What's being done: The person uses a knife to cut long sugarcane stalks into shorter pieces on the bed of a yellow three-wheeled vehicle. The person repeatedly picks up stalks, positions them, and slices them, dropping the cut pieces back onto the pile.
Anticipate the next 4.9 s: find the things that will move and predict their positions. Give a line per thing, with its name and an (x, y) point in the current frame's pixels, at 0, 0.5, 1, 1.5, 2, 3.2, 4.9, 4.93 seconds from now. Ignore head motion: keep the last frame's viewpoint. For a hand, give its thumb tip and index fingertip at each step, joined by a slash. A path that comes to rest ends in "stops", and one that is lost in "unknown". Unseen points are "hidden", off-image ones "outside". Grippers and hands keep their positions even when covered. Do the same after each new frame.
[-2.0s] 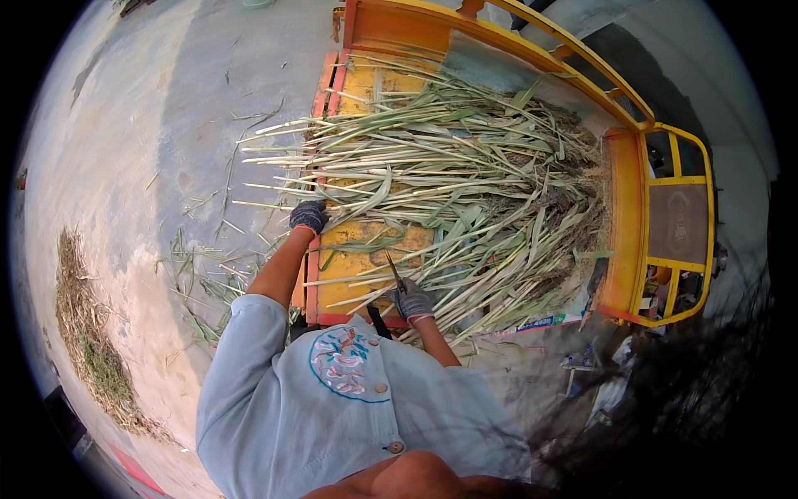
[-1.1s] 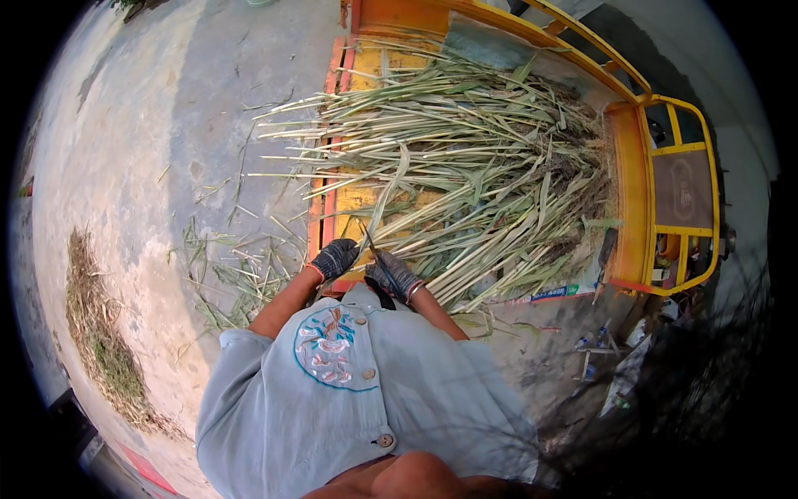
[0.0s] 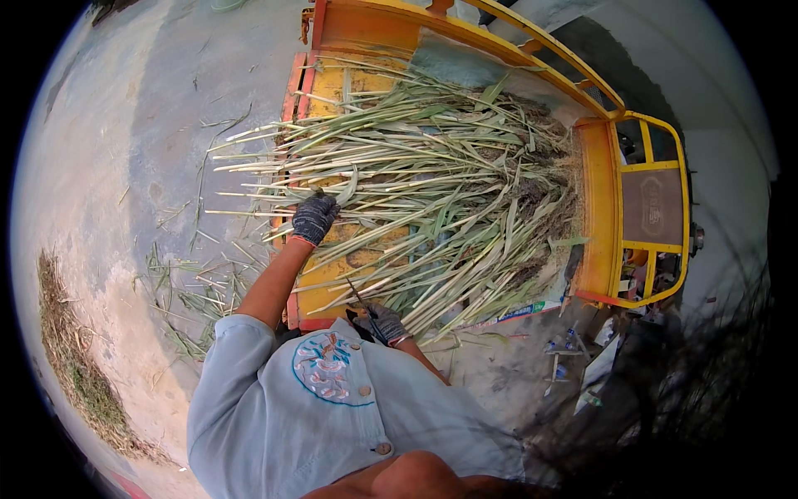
dark metal shears: (364, 304) (403, 311) (406, 282) (352, 296) (323, 286) (445, 277) (437, 249) (437, 250)
long pale stalk with seed head: hidden hidden hidden hidden hidden (444, 201) (422, 235) (423, 237)
left hand: (336, 209)/(331, 203) (408, 204)/(397, 191) (321, 231)/(317, 222) (262, 277)/(254, 269) (271, 305)/(264, 298) (378, 215)/(371, 213) (341, 277)/(336, 276) (343, 278)/(337, 277)
right hand: (355, 321)/(364, 312) (387, 321)/(395, 316) (392, 298)/(399, 289) (344, 318)/(351, 302) (314, 300)/(323, 291) (435, 289)/(444, 281) (429, 253)/(432, 250) (430, 253)/(432, 250)

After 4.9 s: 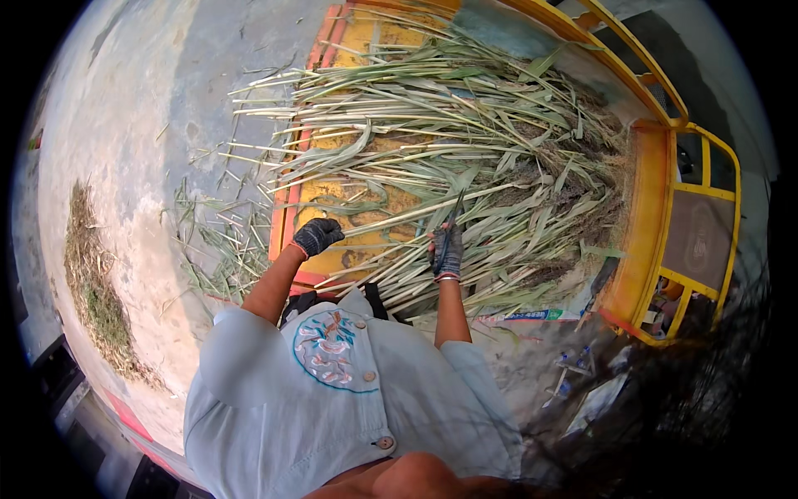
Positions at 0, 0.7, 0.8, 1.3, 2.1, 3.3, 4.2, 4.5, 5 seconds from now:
dark metal shears: (450, 225) (474, 223) (439, 228) (388, 258) (378, 272) (411, 255) (405, 256) (411, 240) (400, 230)
long pale stalk with seed head: (436, 207) (422, 233) (418, 229) (420, 232) hidden hidden hidden hidden hidden
left hand: (341, 235)/(336, 233) (349, 261)/(345, 252) (348, 258)/(344, 250) (349, 262)/(345, 255) (243, 231)/(233, 220) (392, 173)/(385, 169) (389, 214)/(388, 212) (387, 217)/(384, 215) (385, 222)/(381, 228)
right hand: (441, 227)/(445, 224) (456, 213)/(460, 215) (424, 239)/(430, 238) (379, 271)/(386, 272) (371, 290)/(379, 284) (396, 273)/(403, 265) (393, 271)/(401, 265) (396, 253)/(402, 251) (388, 244)/(395, 237)

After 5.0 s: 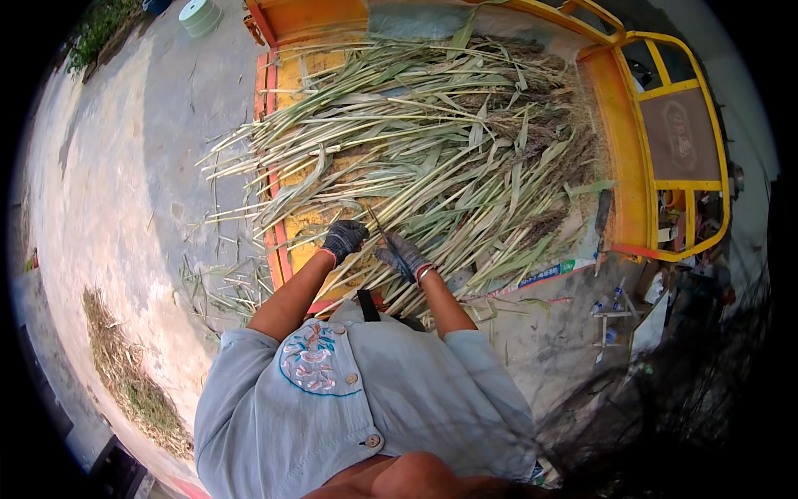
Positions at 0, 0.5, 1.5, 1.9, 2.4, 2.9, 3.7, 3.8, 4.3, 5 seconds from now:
dark metal shears: (383, 233) (385, 232) (362, 173) (413, 223) (401, 218) (383, 231) (388, 236) (384, 234) (370, 236) (372, 242)
thin green leafy stalk: hidden hidden hidden hidden hidden hidden (371, 196) (376, 193) (383, 201) (389, 216)
left hand: (365, 231)/(364, 238) (368, 236)/(368, 243) (250, 265)/(243, 262) (334, 214)/(333, 205) (344, 196)/(340, 192) (360, 223)/(352, 222) (316, 212)/(311, 211) (323, 201)/(322, 201) (342, 215)/(334, 213) (349, 238)/(341, 236)
right hand: (375, 250)/(381, 242) (378, 248)/(382, 244) (376, 188)/(381, 179) (425, 229)/(430, 222) (400, 232)/(409, 223) (375, 242)/(380, 245) (380, 251)/(387, 251) (377, 251)/(386, 251) (364, 254)/(376, 253) (363, 257)/(376, 257)

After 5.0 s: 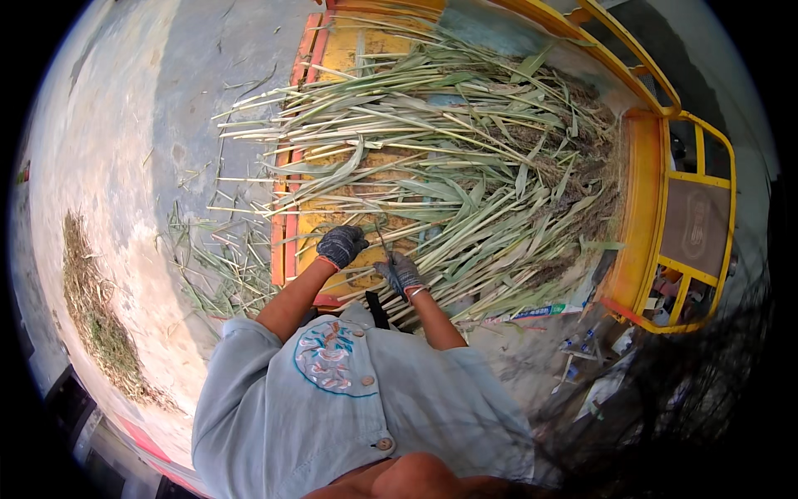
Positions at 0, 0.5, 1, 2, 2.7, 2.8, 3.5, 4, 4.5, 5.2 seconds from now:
dark metal shears: (385, 248) (393, 250) (353, 276) (296, 289) (400, 231) (397, 233) (396, 234) (390, 250) (384, 244) (381, 254)
thin pale stalk: hidden hidden (361, 223) (379, 262) hidden hidden hidden hidden hidden hidden
thin green leafy stalk: hidden hidden hidden hidden (427, 199) (427, 200) (424, 215) (419, 233) hidden hidden
left hand: (365, 242)/(357, 238) (256, 237)/(251, 229) (260, 255)/(256, 250) (277, 291)/(271, 291) (365, 198)/(365, 196) (368, 199)/(368, 197) (370, 228)/(371, 218) (362, 256)/(361, 246) (241, 261)/(228, 253) (336, 222)/(331, 219)
right hand: (374, 262)/(386, 264) (385, 264)/(390, 270) (348, 297)/(358, 287) (289, 308)/(303, 299) (394, 236)/(394, 241) (392, 239)/(391, 248) (385, 243)/(391, 242) (382, 265)/(391, 262) (372, 261)/(382, 261) (371, 268)/(379, 268)

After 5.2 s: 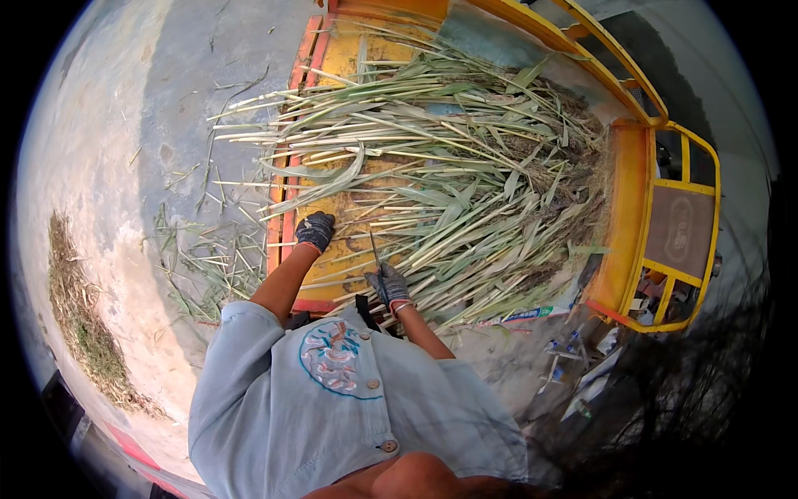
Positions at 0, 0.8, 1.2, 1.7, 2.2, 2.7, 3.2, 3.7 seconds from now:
dark metal shears: (377, 259) (352, 258) (336, 258) (344, 256) (327, 266) (273, 278) (287, 280) (312, 261)
thin pale stalk: hidden (361, 178) (369, 208) (371, 218) hidden hidden hidden hidden
thin pale stalk: hidden hidden hidden hidden (331, 209) (334, 227) (345, 232) hidden
left hand: (332, 227)/(327, 224) (280, 219)/(273, 210) (301, 258)/(297, 252) (268, 225)/(263, 216) (240, 234)/(236, 229) (262, 280)/(256, 275) (252, 286)/(247, 283) (273, 220)/(269, 216)
right hand: (367, 273)/(375, 273) (342, 277)/(356, 271) (330, 280)/(342, 268) (337, 270)/(348, 269) (322, 289)/(332, 276) (263, 296)/(280, 292) (286, 299)/(294, 290) (302, 281)/(318, 276)

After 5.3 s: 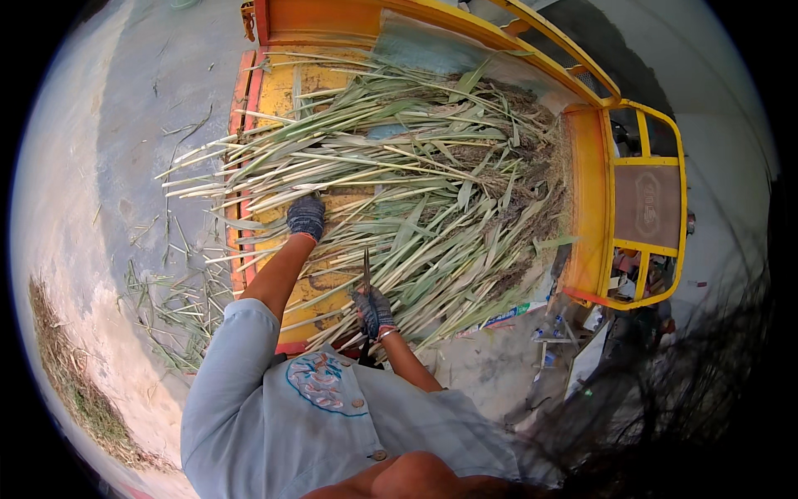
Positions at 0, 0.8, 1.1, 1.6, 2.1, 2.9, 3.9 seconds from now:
dark metal shears: (367, 277) (364, 266) (360, 269) (349, 256) (353, 294) (411, 280) (379, 274)
pale green leafy stalk: (374, 202) (377, 232) (372, 241) (375, 245) hidden hidden hidden
long green leafy stalk: hidden hidden hidden hidden hidden (435, 196) (405, 249)
left hand: (319, 203)/(313, 204) (334, 250)/(327, 243) (330, 257)/(322, 249) (337, 264)/(330, 257) (269, 267)/(257, 260) (394, 205)/(392, 202) (376, 285)/(367, 282)
right hand: (355, 294)/(358, 293) (358, 283)/(356, 283) (359, 279)/(358, 286) (344, 270)/(346, 276) (347, 310)/(355, 306) (397, 291)/(399, 295) (374, 296)/(380, 289)

